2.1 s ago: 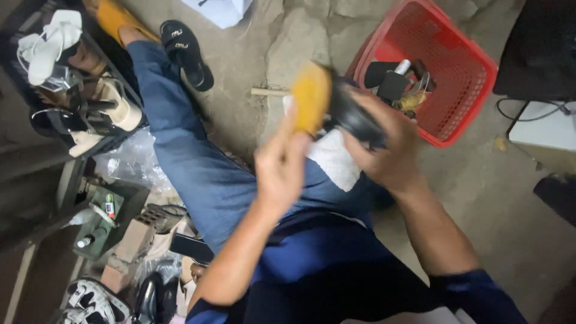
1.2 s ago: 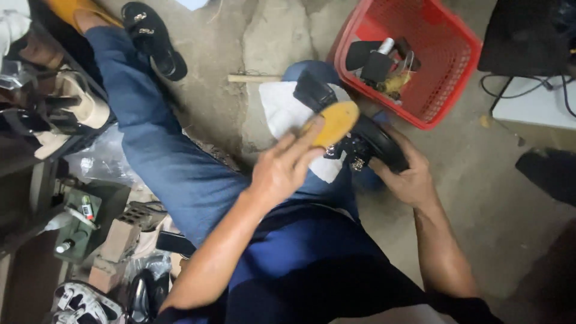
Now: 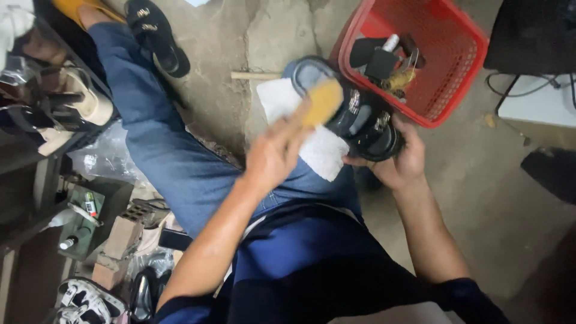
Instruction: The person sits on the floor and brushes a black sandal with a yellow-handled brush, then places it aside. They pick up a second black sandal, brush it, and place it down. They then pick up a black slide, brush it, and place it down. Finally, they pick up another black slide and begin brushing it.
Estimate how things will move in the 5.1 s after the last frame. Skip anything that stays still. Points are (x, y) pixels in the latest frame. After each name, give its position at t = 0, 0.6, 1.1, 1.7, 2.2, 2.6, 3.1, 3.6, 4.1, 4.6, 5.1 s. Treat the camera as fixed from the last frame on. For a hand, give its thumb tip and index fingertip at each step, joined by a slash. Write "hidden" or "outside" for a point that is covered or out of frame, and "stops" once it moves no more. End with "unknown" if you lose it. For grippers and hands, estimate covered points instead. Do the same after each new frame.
yellow-handled shoe brush: (320, 104) (345, 149) (302, 145) (307, 146) (254, 137) (297, 111) (285, 98) (284, 115) (286, 140) (215, 142) (142, 160)
black sandal with metal buckles: (349, 110) (374, 129) (340, 94) (352, 79) (356, 62) (316, 72) (305, 148) (338, 71) (323, 56) (246, 85) (182, 110)
left hand: (311, 130)/(312, 110) (310, 178)/(327, 161) (303, 168)/(288, 136) (299, 174)/(292, 144) (257, 155)/(244, 130) (291, 148)/(277, 126) (271, 138)/(267, 130) (277, 146)/(272, 119) (278, 172)/(268, 142) (243, 161)/(238, 159) (171, 162)/(172, 173)
right hand: (399, 117)/(365, 112) (364, 191)/(351, 89) (351, 113)/(360, 91) (389, 55)/(360, 42) (361, 65)/(363, 40) (333, 100)/(337, 77) (301, 92)/(318, 73) (377, 59)/(374, 27) (369, 34)/(329, 3) (267, 58)/(241, 81) (204, 62)/(189, 53)

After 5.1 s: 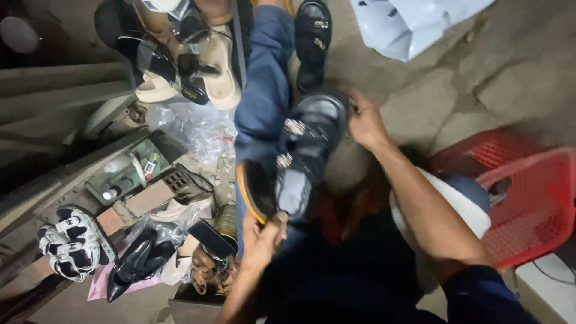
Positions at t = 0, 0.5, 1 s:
yellow-handled shoe brush: (256, 192) (257, 199) (278, 118)
black sandal with metal buckles: (308, 153) (330, 168) (312, 86)
black sandal with metal buckles: (312, 43) (324, 43) (346, 59)
left hand: (284, 214)/(280, 225) (284, 220)/(279, 233) (305, 130)/(287, 127)
right hand: (344, 107)/(336, 90) (321, 69)/(328, 59) (388, 83)/(396, 60)

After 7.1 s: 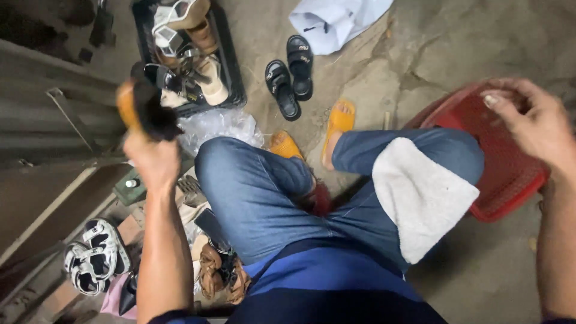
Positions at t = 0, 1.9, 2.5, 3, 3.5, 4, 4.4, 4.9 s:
yellow-handled shoe brush: (144, 111) (249, 59) (249, 57) (249, 54) (243, 61) (243, 58) (249, 61) (249, 53)
black square-toe heeled slide: hidden hidden outside outside outside (428, 44) (426, 54) (423, 68)
black square-toe heeled slide: hidden hidden outside outside outside (394, 60) (398, 46) (398, 46)
left hand: (170, 118)/(160, 118) (244, 60)/(242, 44) (246, 57)/(241, 44) (247, 51)/(240, 44) (250, 64)/(243, 44) (251, 56)/(248, 40) (253, 56)/(245, 46) (241, 50)/(236, 44)

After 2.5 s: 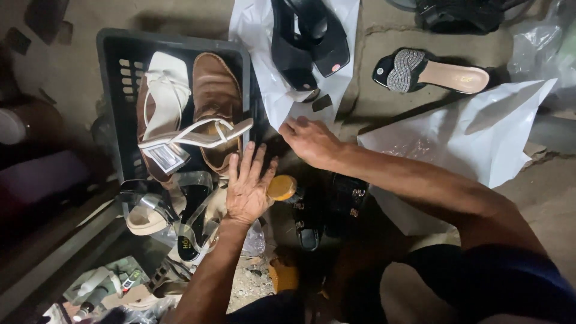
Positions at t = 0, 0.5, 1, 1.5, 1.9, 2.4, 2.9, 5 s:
yellow-handled shoe brush: (283, 188) (284, 187) (273, 188) (275, 191) (281, 191) (286, 186) (287, 178) outside
black square-toe heeled slide: (322, 34) (321, 32) (511, 158) (505, 232) (495, 242) (481, 255) stops
black square-toe heeled slide: (292, 47) (290, 53) (473, 197) (453, 224) (463, 236) stops
left hand: (279, 182)/(278, 159) (283, 182)/(277, 160) (281, 189)/(280, 161) (286, 180)/(290, 161) (289, 181)/(282, 158) (276, 187)/(270, 153) (292, 192)/(290, 172) outside
right hand: (293, 135)/(289, 134) (299, 75)/(300, 48) (496, 237)/(510, 206) (454, 244)/(462, 247) (472, 182)/(472, 175) (324, 71)/(314, 66) unknown

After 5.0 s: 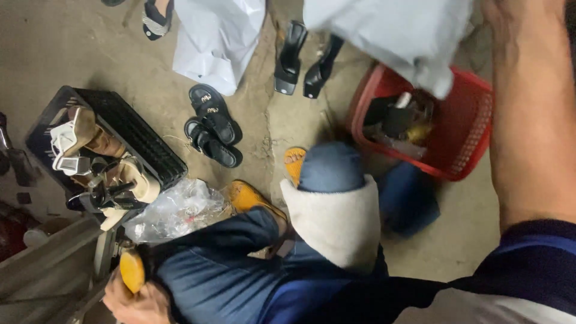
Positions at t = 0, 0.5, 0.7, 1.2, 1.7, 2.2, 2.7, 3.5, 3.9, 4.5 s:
yellow-handled shoe brush: (134, 271) (136, 267) (137, 266) (139, 262) (188, 258) (241, 183) (107, 318) (137, 320) (100, 307) (72, 309)
black square-toe heeled slide: (322, 67) (322, 67) (322, 67) (316, 89) (318, 191) (319, 224) (231, 269) (243, 283) (238, 261) (204, 263)
white towel: (335, 223) (335, 223) (335, 223) (335, 223) (335, 223) (335, 223) (320, 230) (308, 183) (330, 172) (307, 164)

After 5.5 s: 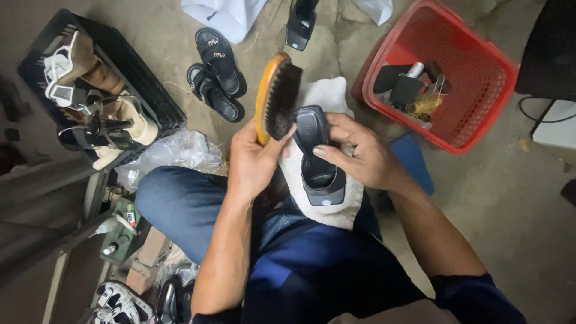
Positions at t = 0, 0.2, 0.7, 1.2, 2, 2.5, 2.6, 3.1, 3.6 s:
yellow-handled shoe brush: (277, 97) (252, 111) (262, 78) (292, 120) (327, 127) (263, 129) (272, 146) (281, 135) (301, 194)
black square-toe heeled slide: (319, 155) (325, 145) (314, 139) (318, 155) (336, 135) (341, 114) (345, 110) (351, 137) (315, 158)
left hand: (291, 127)/(289, 133) (261, 138)/(233, 103) (272, 125)/(258, 99) (284, 145)/(275, 121) (313, 156)/(311, 134) (264, 166)/(259, 147) (268, 177)/(259, 153) (279, 164)/(270, 141) (287, 220)/(284, 194)
right hand: (318, 151)/(316, 117) (325, 138)/(321, 109) (308, 134)/(309, 97) (308, 135)/(307, 101) (366, 91)/(351, 79) (384, 89)/(376, 80) (391, 95)/(387, 85) (356, 148)/(378, 125) (324, 190)/(336, 155)

